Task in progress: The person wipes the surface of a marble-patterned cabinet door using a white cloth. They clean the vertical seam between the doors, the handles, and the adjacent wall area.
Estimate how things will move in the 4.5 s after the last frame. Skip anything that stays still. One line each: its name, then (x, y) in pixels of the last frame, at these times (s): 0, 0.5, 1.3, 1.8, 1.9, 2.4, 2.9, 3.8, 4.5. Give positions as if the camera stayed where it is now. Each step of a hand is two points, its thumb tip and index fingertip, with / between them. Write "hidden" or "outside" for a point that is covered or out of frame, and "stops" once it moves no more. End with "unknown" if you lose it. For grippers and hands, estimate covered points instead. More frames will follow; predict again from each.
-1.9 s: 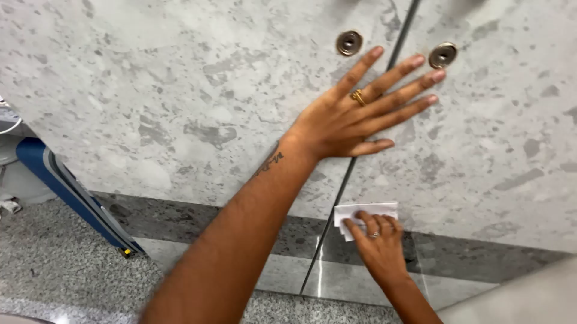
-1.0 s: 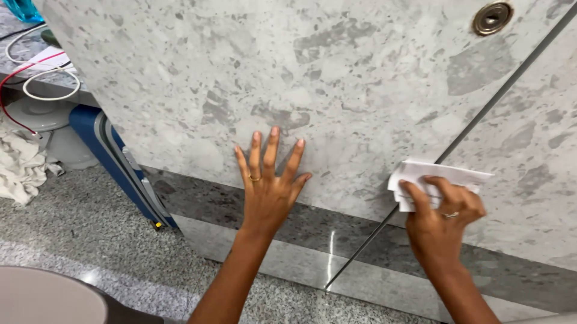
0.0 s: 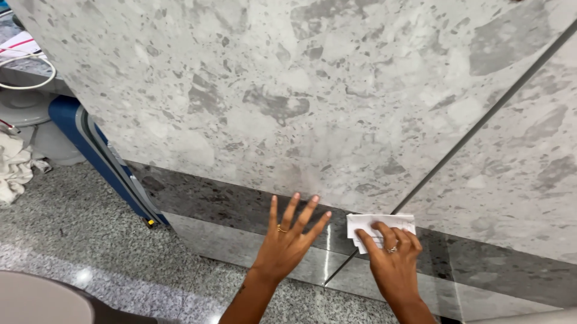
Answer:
folded white paper wipe: (379, 229) (375, 237) (374, 254) (462, 175) (489, 154) (372, 152) (336, 207) (344, 256) (469, 233)
left hand: (297, 227)/(326, 211) (306, 231)/(335, 215) (287, 247)/(313, 234) (309, 187)/(329, 165) (307, 165)/(333, 144) (291, 145)/(297, 112) (252, 186)/(241, 158) (287, 268)/(307, 250) (354, 184)/(407, 182)
right hand: (379, 248)/(362, 234) (371, 255)/(357, 239) (371, 273)/(357, 253) (444, 201)/(435, 176) (466, 178)/(461, 152) (368, 170)/(351, 154) (329, 223)/(320, 208) (344, 276)/(343, 268) (459, 254)/(460, 233)

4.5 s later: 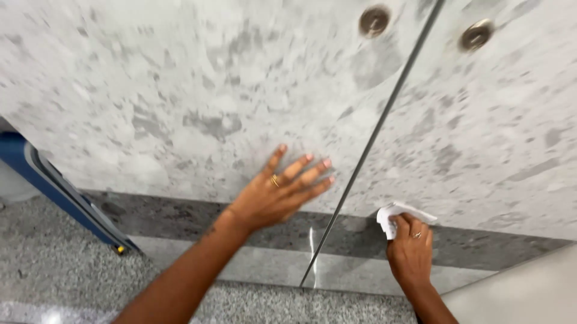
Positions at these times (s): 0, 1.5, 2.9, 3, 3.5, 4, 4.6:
folded white paper wipe: (401, 217) outside outside outside outside outside outside
left hand: (295, 186)/(334, 180) outside outside outside outside outside outside
right hand: (396, 236)/(394, 217) outside outside outside outside outside outside

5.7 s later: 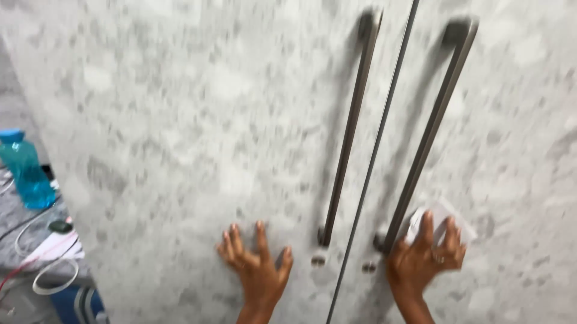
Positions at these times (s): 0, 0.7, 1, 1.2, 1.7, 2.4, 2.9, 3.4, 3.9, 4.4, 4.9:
folded white paper wipe: (440, 228) (494, 89) (508, 8) outside outside outside outside outside outside outside outside
left hand: (286, 246)/(258, 224) outside outside outside outside outside outside outside outside outside outside
right hand: (410, 236)/(435, 216) (470, 104)/(478, 73) (503, 23)/outside outside outside outside outside outside outside outside outside

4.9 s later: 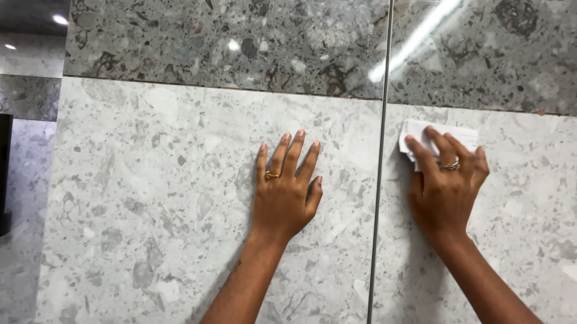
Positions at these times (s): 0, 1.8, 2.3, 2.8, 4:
folded white paper wipe: (436, 143) hidden hidden hidden (393, 154)

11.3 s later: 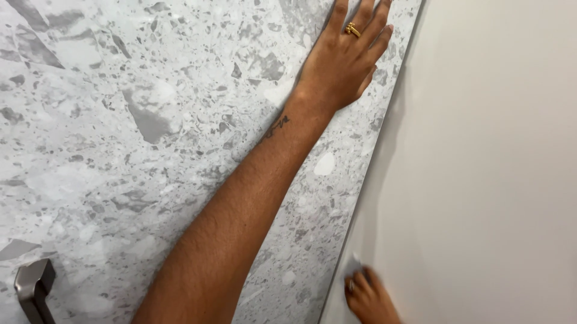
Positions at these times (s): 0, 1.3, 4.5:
folded white paper wipe: hidden outside (498, 59)
left hand: (368, 60)/(388, 22) (368, 67)/(384, 26) (349, 54)/(354, 46)

